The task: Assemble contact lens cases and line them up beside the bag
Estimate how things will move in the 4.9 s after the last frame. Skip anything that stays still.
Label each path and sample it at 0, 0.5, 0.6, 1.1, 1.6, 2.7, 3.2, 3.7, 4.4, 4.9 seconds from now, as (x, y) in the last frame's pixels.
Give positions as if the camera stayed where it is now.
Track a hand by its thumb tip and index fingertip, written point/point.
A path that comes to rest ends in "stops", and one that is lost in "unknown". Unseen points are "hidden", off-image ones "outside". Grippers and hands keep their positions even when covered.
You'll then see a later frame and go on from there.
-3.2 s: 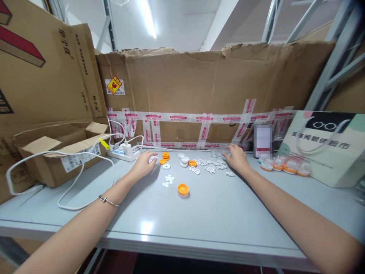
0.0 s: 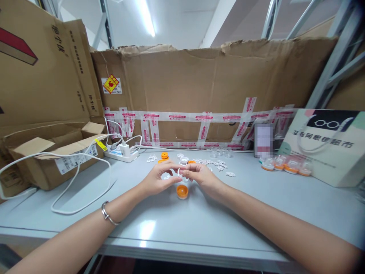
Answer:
white lens basket: hidden hidden hidden hidden (203, 165) (178, 174) (180, 176) (180, 176) (182, 176) hidden
left hand: (181, 178)/(186, 170) (179, 176)/(183, 171) (178, 176)/(182, 171) (177, 177)/(181, 173) (176, 177)/(181, 171) (174, 173)/(180, 166) (177, 177)/(186, 170) (177, 175)/(186, 168) (178, 174)/(185, 169) (177, 170)/(178, 171)
right hand: (180, 172)/(181, 175) (190, 169)/(190, 171) (206, 164)/(205, 166) (223, 170)/(218, 175) (208, 165)/(205, 168) (177, 175)/(179, 175) (179, 174)/(178, 174) (179, 174)/(176, 177) (180, 172)/(181, 181) (179, 170)/(178, 176)

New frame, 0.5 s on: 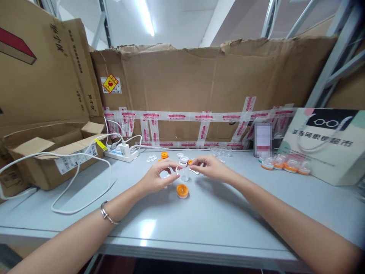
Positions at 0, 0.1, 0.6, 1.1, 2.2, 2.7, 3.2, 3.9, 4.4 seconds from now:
white lens basket: hidden hidden hidden (203, 164) (178, 173) (180, 175) (180, 175) (182, 176) hidden
right hand: (190, 168)/(190, 170) (205, 163)/(205, 165) (223, 169)/(218, 174) (208, 164)/(205, 167) (177, 174)/(179, 174) (179, 173)/(178, 173) (179, 173)/(176, 176) (180, 171)/(181, 180) (179, 169)/(178, 175)

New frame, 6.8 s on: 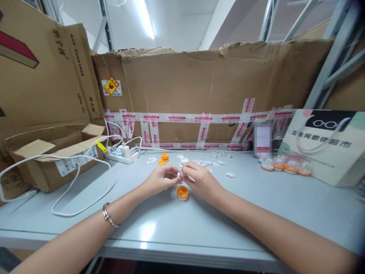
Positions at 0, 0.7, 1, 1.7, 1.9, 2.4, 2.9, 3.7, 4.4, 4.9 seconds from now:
white lens holder stem: (180, 175) (179, 173) (178, 171) (176, 168) (177, 167) (177, 167) (173, 167) (174, 168) (177, 170) (179, 168)
white lens basket: hidden hidden hidden hidden hidden hidden hidden (209, 167) (203, 164) (182, 172)
left hand: (184, 180)/(182, 178) (182, 175)/(180, 176) (181, 173)/(179, 173) (180, 168)/(179, 169) (180, 168)/(178, 168) (181, 170)/(181, 167) (177, 168)/(175, 168) (177, 171)/(177, 169) (178, 172)/(180, 170) (177, 171)/(179, 166)
right hand: (184, 175)/(183, 181) (184, 173)/(181, 176) (183, 175)/(182, 171) (179, 173)/(179, 173) (180, 174)/(181, 169) (181, 173)/(178, 178) (222, 155)/(219, 156) (210, 168)/(210, 169) (204, 163)/(204, 164) (181, 168)/(186, 168)

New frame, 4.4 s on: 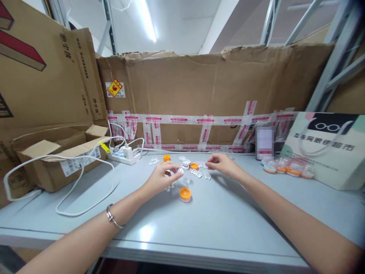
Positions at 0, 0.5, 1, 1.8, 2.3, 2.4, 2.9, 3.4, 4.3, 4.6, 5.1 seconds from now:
white lens holder stem: (181, 171) (183, 169) (185, 169) (184, 170) (184, 172) (184, 171) (185, 170) (186, 169) (186, 184) (185, 186) (187, 187)
white lens basket: (206, 165) (186, 174) (186, 171) hidden hidden hidden hidden hidden hidden hidden hidden
left hand: (183, 173)/(183, 171) (181, 172)/(184, 167) (182, 172)/(189, 163) (183, 174)/(186, 170) (184, 175)/(188, 173) (184, 175)/(187, 172) (183, 175)/(187, 172) (183, 176)/(186, 169) (186, 198)/(182, 190) (187, 197)/(181, 191) (188, 197)/(182, 194)
right hand: (207, 164)/(208, 166) (185, 169)/(190, 170) (185, 171)/(182, 170) (186, 169)/(184, 171) (184, 171)/(185, 172) (184, 171)/(185, 172) (183, 173)/(184, 173) (185, 170)/(183, 168) (187, 186)/(186, 185) (187, 187)/(185, 188) (188, 190)/(187, 191)

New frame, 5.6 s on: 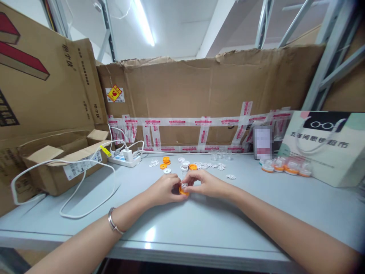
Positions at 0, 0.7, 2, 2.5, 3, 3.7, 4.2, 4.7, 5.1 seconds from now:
orange lens case cap: (184, 190) (177, 192) (183, 184) (181, 179) (179, 177) (179, 177) (180, 179) (179, 175) (177, 175)
white lens holder stem: (184, 185) (178, 186) (186, 179) (183, 174) (182, 171) (181, 170) (183, 173) (181, 168) (179, 168)
clear plastic cup: hidden (224, 155) (182, 167) (181, 166) (182, 168) (181, 168) (183, 171) (181, 167) (179, 167)
left hand: (187, 196)/(180, 193) (181, 199)/(175, 193) (185, 189)/(187, 185) (184, 184)/(187, 179) (181, 180)/(185, 179) (182, 179)/(185, 179) (183, 182)/(185, 182) (180, 176)/(184, 179) (179, 177)/(183, 177)
right hand: (185, 191)/(182, 188) (224, 157)/(223, 154) (186, 171)/(182, 165) (188, 168)/(184, 162) (184, 174)/(183, 169) (186, 164)/(182, 166) (181, 170)/(186, 171) (181, 180)/(178, 163) (183, 177)/(177, 163)

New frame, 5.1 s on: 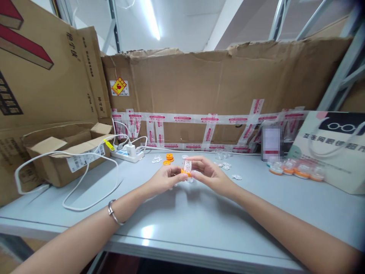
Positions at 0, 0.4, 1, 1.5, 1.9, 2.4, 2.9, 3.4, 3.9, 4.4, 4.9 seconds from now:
right hand: (192, 176)/(186, 160) (190, 173)/(189, 160) (189, 173)/(189, 160) (188, 174)/(190, 159) (188, 171)/(193, 153) (189, 171)/(195, 158) (189, 171)/(197, 156) (189, 171)/(193, 157) (191, 172)/(191, 157) (188, 178)/(187, 157) (193, 167)/(191, 156)

